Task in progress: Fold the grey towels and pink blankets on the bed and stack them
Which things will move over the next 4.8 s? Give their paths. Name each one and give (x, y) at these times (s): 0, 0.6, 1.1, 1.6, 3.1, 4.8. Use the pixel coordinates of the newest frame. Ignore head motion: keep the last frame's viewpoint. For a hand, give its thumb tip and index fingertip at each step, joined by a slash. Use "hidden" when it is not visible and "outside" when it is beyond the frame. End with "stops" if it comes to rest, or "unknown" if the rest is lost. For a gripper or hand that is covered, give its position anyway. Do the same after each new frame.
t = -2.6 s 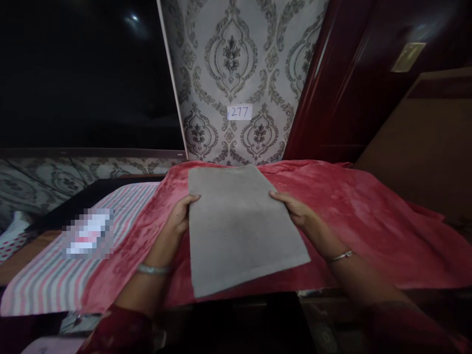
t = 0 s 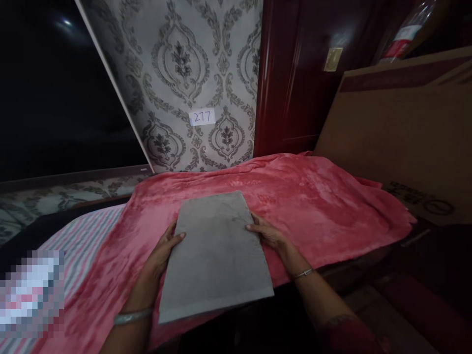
folded grey towel: (215, 251) (212, 253) (222, 213) (408, 246) hidden outside
right hand: (246, 229)/(237, 213) (244, 226)/(239, 204) (240, 221)/(245, 191) outside unknown

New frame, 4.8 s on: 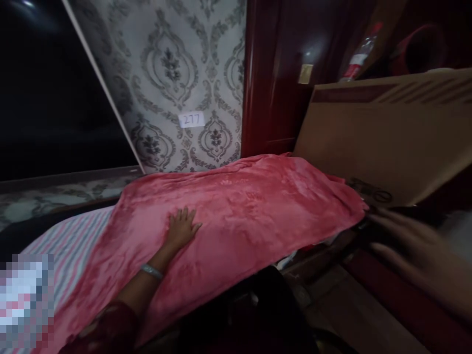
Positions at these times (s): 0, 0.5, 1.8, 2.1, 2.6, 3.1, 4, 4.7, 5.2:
left hand: (196, 224)/(193, 212) (186, 226)/(180, 217) (94, 279)/(87, 285) (89, 285)/(77, 292) (84, 292)/(76, 307) (71, 295)/(65, 310) (126, 209)/(119, 214) (115, 203)/(110, 209) unknown

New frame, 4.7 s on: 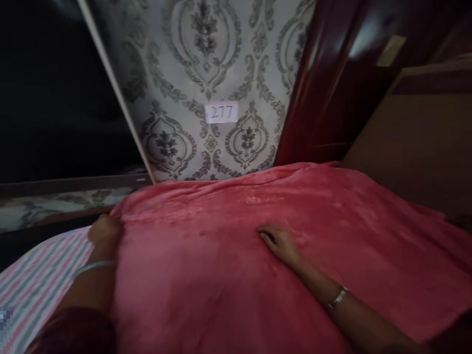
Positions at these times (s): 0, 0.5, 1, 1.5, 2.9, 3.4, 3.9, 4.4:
pink fleece blanket: (265, 251) (256, 240) (256, 240) (256, 240) (266, 225) (271, 225) (267, 225) (266, 228)
right hand: (263, 232)/(255, 231) (261, 230)/(255, 228) (264, 224)/(257, 220) (279, 253)/(271, 229) (451, 210)/(446, 207) outside (392, 200)/(382, 192) (371, 178)/(370, 176)

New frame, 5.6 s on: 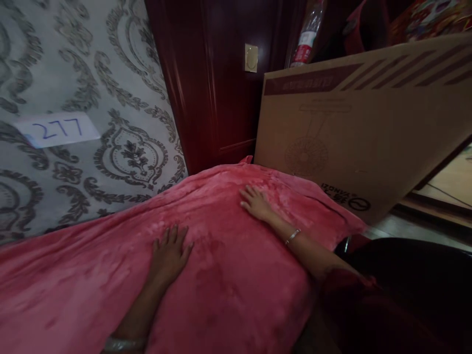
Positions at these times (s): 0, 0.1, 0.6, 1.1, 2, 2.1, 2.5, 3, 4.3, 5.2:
left hand: (187, 242)/(184, 228) (188, 243)/(185, 228) (156, 282)/(154, 261) outside/(77, 326) outside outside outside outside outside/(10, 332) (172, 271)/(165, 253)
right hand: (242, 202)/(241, 192) (237, 214)/(234, 202) (208, 238)/(206, 224) (183, 265)/(181, 251) (189, 259)/(187, 248) (189, 259)/(187, 248) (190, 260)/(189, 248) (189, 260)/(188, 248) (185, 260)/(183, 249) (217, 241)/(216, 228)

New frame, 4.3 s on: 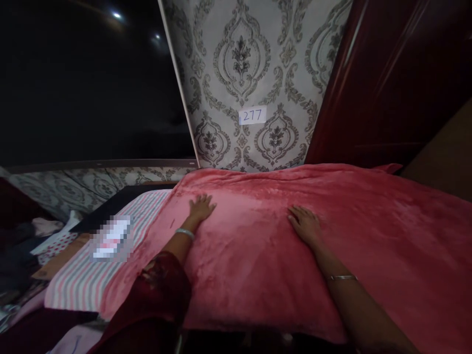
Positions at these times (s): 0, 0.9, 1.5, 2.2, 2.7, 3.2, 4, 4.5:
left hand: (215, 204)/(212, 197) (284, 215)/(278, 203) (240, 203)/(235, 195) stops
right hand: (291, 216)/(288, 209) (324, 218)/(324, 210) (310, 211)/(311, 204) (368, 210)/(368, 203) (311, 206)/(313, 197) unknown

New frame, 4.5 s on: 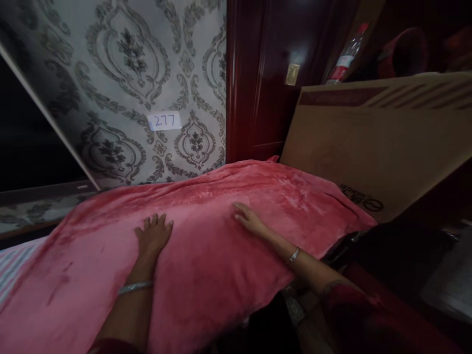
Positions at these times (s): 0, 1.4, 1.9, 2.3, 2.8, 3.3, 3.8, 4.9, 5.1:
left hand: (169, 221)/(164, 215) (168, 220)/(162, 215) (169, 223)/(164, 216) (165, 223)/(171, 220) (158, 228)/(162, 230) (150, 220)/(156, 221) (154, 217)/(157, 218) (116, 250)/(120, 246) (99, 256)/(102, 257)
right hand: (232, 217)/(229, 207) (233, 216)/(227, 203) (198, 249)/(189, 234) (218, 205)/(213, 202) (212, 210)/(210, 213) (214, 201)/(212, 206) (211, 213)/(215, 215) (213, 216)/(224, 214) (213, 217)/(224, 215)

